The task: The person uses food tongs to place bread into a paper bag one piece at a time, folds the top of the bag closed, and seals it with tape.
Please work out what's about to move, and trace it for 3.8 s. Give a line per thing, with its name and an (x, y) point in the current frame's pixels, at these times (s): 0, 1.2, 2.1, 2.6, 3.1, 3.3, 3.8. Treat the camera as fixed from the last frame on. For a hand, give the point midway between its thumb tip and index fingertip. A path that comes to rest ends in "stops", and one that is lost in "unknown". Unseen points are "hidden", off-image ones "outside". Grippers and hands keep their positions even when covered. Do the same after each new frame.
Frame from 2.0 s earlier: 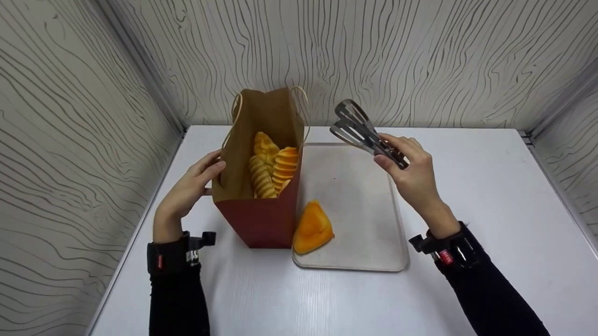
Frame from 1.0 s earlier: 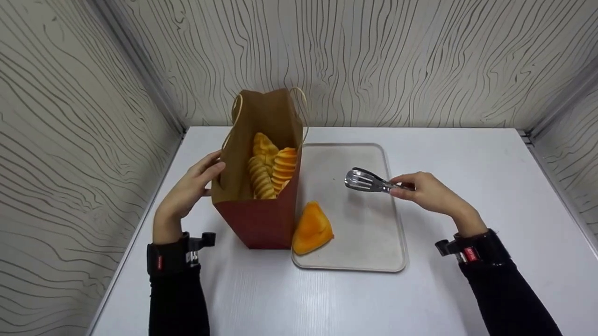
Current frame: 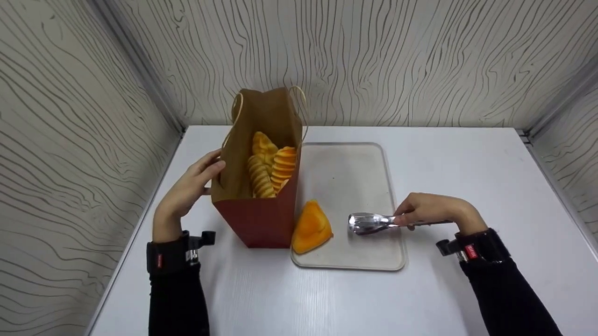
metal food tongs: (378, 222) (345, 218) (338, 216) (358, 195) (375, 174) (379, 164) (385, 149)
triangular orange bread: (311, 229) (307, 225) (307, 224) (323, 197) (338, 170) (342, 156) (344, 129)
right hand: (403, 234) (364, 230) (358, 227) (379, 209) (396, 192) (401, 183) (403, 169)

